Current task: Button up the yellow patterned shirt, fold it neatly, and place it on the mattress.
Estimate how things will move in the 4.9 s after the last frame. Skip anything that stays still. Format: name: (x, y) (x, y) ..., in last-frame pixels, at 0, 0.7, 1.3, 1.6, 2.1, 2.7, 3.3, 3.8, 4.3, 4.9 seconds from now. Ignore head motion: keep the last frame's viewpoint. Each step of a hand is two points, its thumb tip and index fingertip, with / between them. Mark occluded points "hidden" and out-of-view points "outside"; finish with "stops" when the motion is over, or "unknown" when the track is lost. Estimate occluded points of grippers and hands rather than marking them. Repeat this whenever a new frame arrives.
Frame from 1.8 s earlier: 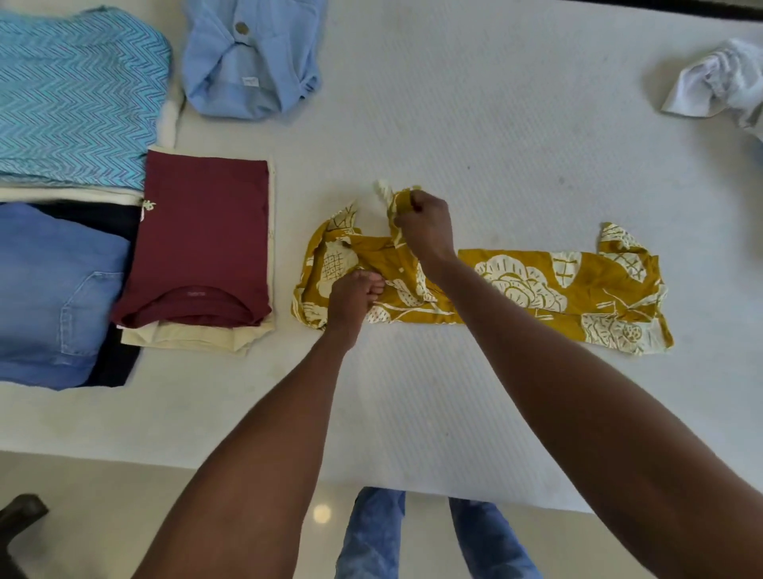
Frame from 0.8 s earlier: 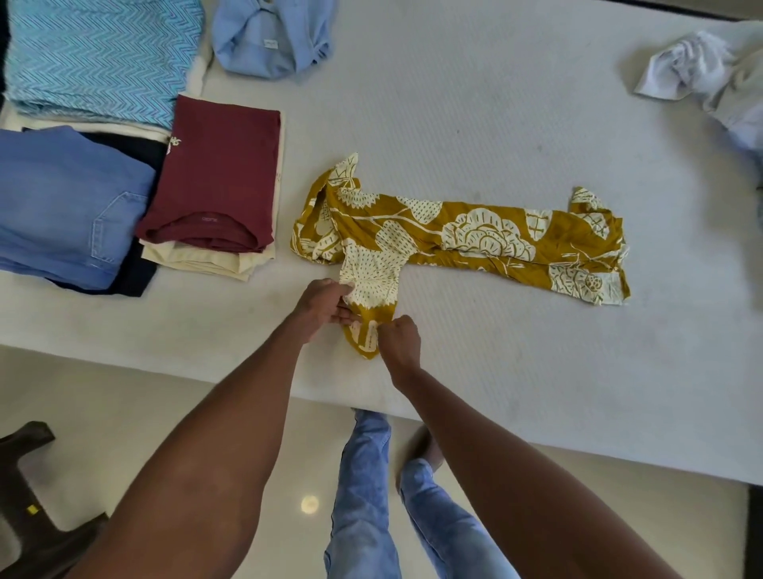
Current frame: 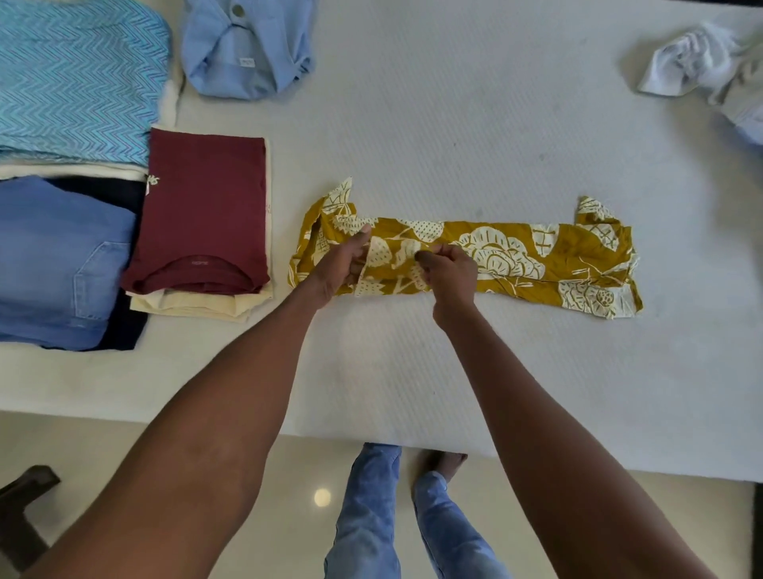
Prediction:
yellow patterned shirt: (479, 258) (474, 253) (455, 252) (465, 254) (490, 258) (474, 258) (446, 257) (472, 259) (469, 258) (482, 262)
left hand: (373, 230)/(388, 260) (383, 232)/(376, 244) (384, 256)/(378, 250) (381, 238)/(381, 221) (332, 212)/(320, 185) (345, 216)/(337, 199) (579, 289)/(556, 247) (615, 304)/(577, 253) (663, 311)/(587, 264) (579, 268)/(579, 255)
right hand: (418, 263)/(429, 257) (413, 238)/(417, 243) (457, 222)/(464, 227) (492, 257)/(524, 248) (448, 239)/(450, 216) (426, 249)/(426, 237) (640, 256)/(632, 251) (617, 215)/(606, 220) (599, 244)/(600, 225) (604, 216)/(588, 225)

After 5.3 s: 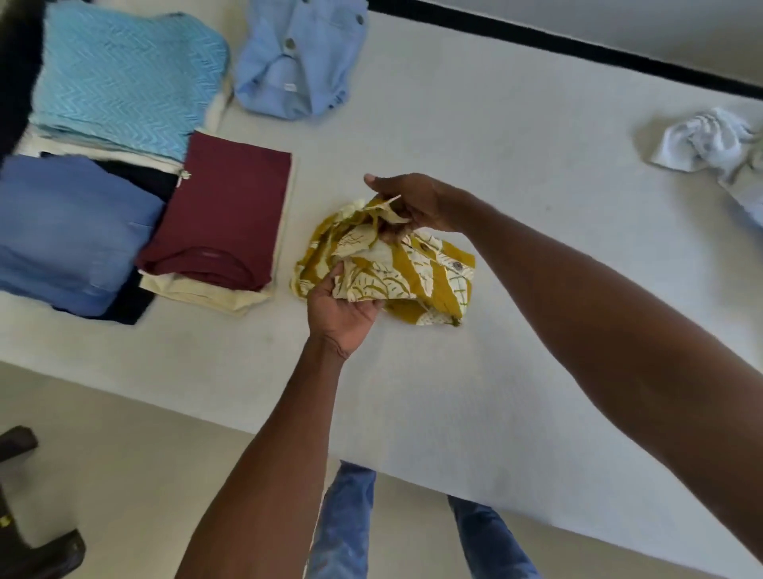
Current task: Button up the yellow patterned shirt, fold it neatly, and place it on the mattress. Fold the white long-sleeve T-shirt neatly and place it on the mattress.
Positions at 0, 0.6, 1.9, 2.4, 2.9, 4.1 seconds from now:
yellow patterned shirt: (393, 269) (376, 281) (325, 100) outside (270, 42) (270, 42)
left hand: (346, 265)/(365, 254) (297, 278)/(283, 294) (265, 25)/(259, 7) outside (214, 123)/(226, 100) outside
right hand: (367, 179)/(373, 212) (377, 235)/(378, 221) (333, 19)/(339, 24) outside (308, 136)/(308, 105) outside

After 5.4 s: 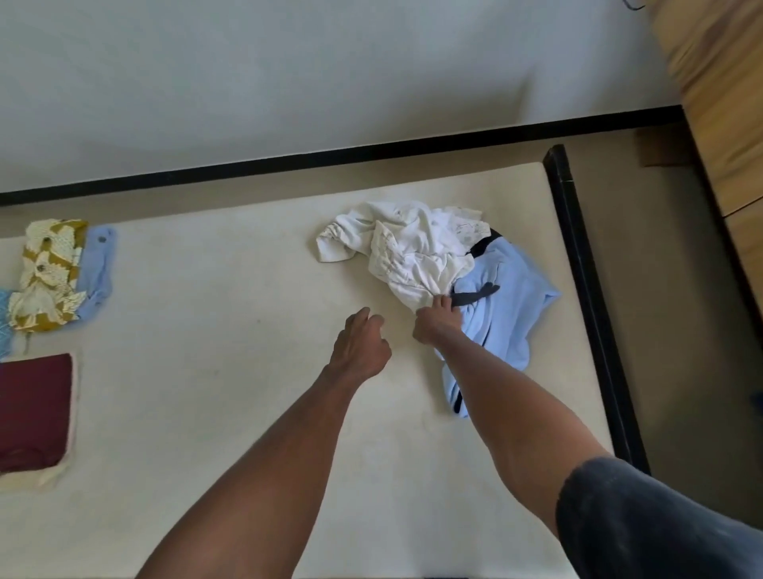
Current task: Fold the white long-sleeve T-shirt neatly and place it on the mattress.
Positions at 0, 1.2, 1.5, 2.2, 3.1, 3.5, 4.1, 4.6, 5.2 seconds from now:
white printed T-shirt: (411, 247) (355, 381) (258, 360) (254, 337) (217, 438) (153, 400) (170, 355) (190, 351) (188, 362)

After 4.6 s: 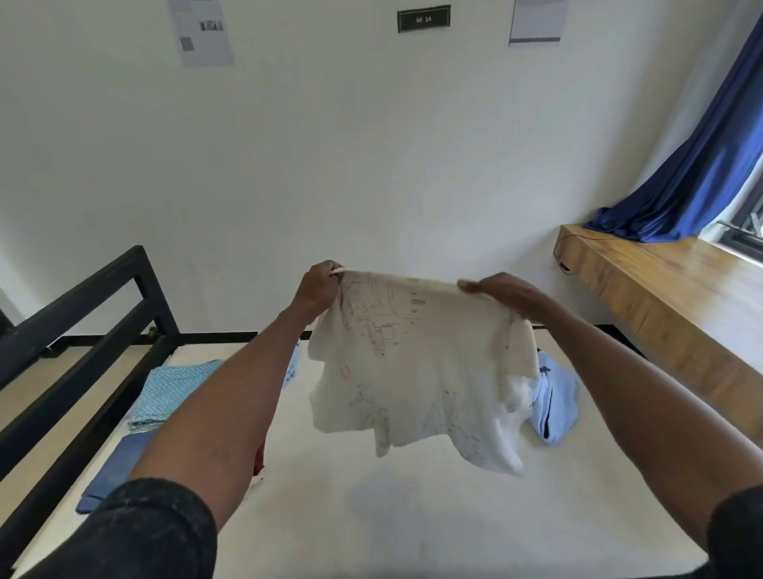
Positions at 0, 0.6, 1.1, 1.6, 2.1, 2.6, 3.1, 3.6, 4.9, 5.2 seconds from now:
white printed T-shirt: (423, 358) (382, 376) (381, 350) (379, 295) (362, 411) (363, 455) (359, 454) (367, 449) (374, 432) (367, 429)
left hand: (336, 277)/(344, 278) (311, 288)/(315, 298) (330, 312)/(329, 307) (304, 277)/(304, 272) (288, 502)/(303, 479) (316, 553)/(314, 556) (411, 504)/(413, 497) (422, 514)/(423, 506) (304, 424)/(287, 427) (267, 433)/(265, 431)
right hand: (465, 292)/(479, 306) (479, 324)/(481, 324) (463, 320)/(460, 317) (432, 289)/(443, 283) (443, 448)/(436, 448) (422, 523)/(418, 522) (447, 510)/(451, 516) (455, 494)/(452, 482) (394, 395)/(390, 378) (366, 413)/(359, 403)

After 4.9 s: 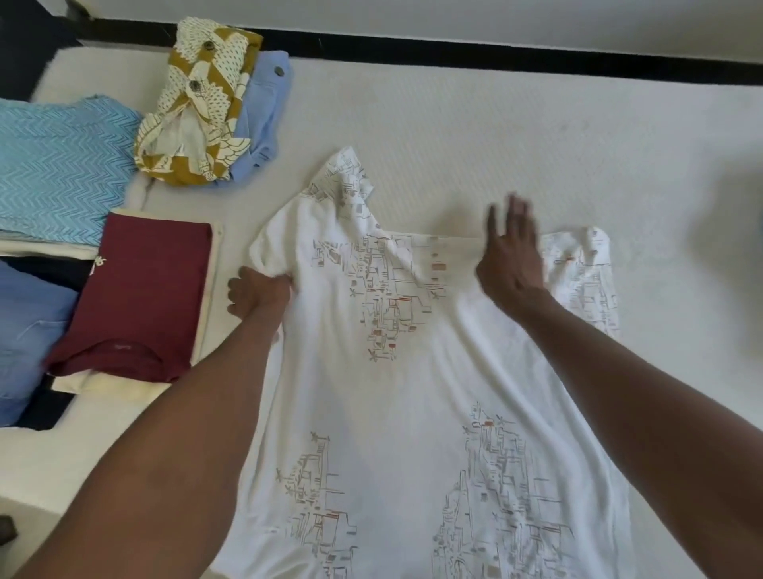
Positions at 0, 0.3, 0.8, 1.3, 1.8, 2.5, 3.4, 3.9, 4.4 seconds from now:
white printed T-shirt: (423, 382) (402, 389) (365, 418) (339, 427) (339, 427) (394, 507) (403, 445) (395, 357) (361, 366)
left hand: (282, 277)/(250, 275) (196, 296)/(198, 284) (245, 396)/(232, 396) (246, 422)/(235, 387) (357, 529)/(343, 470) outside/(346, 555) (289, 459)/(312, 472) (262, 415)/(272, 394) (206, 383)/(230, 418)
right hand: (497, 250)/(499, 202) (419, 279)/(408, 247) (394, 294)/(380, 246) (285, 409)/(279, 370) (416, 522)/(442, 475) outside (664, 505)/(656, 510) (447, 465)/(441, 450) (251, 386)/(261, 383)

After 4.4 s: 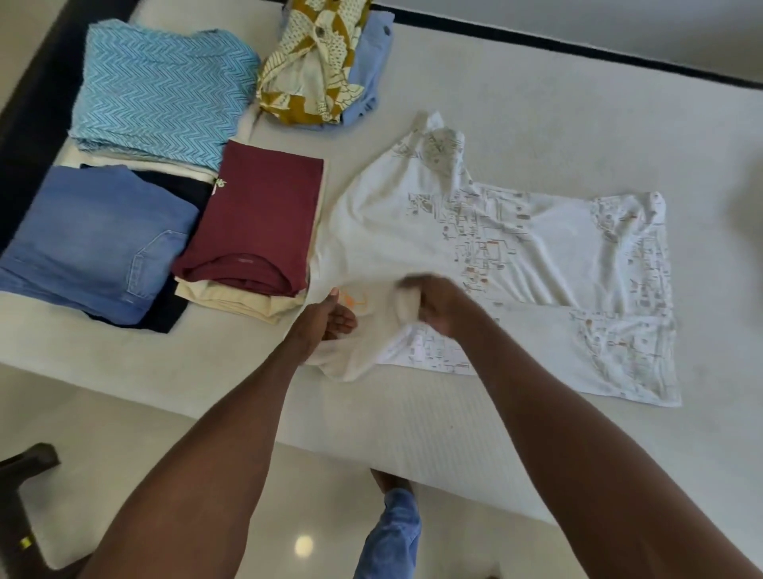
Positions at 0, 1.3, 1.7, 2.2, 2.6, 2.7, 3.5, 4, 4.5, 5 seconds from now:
left hand: (337, 290)/(356, 321) (372, 340)/(368, 318) (456, 347)/(440, 310) (521, 357)/(495, 314) (432, 318)/(416, 301) (390, 306)/(381, 298) (352, 221)/(353, 248) (353, 323)/(363, 307) (348, 302)/(352, 293) (353, 317)/(349, 291)
right hand: (393, 287)/(399, 286) (510, 343)/(535, 332) (596, 368)/(625, 365) (658, 378)/(699, 371) (583, 342)/(595, 315) (509, 303)/(508, 289) (455, 250)/(444, 271) (424, 340)/(415, 327) (438, 322)/(438, 310) (488, 335)/(504, 311)

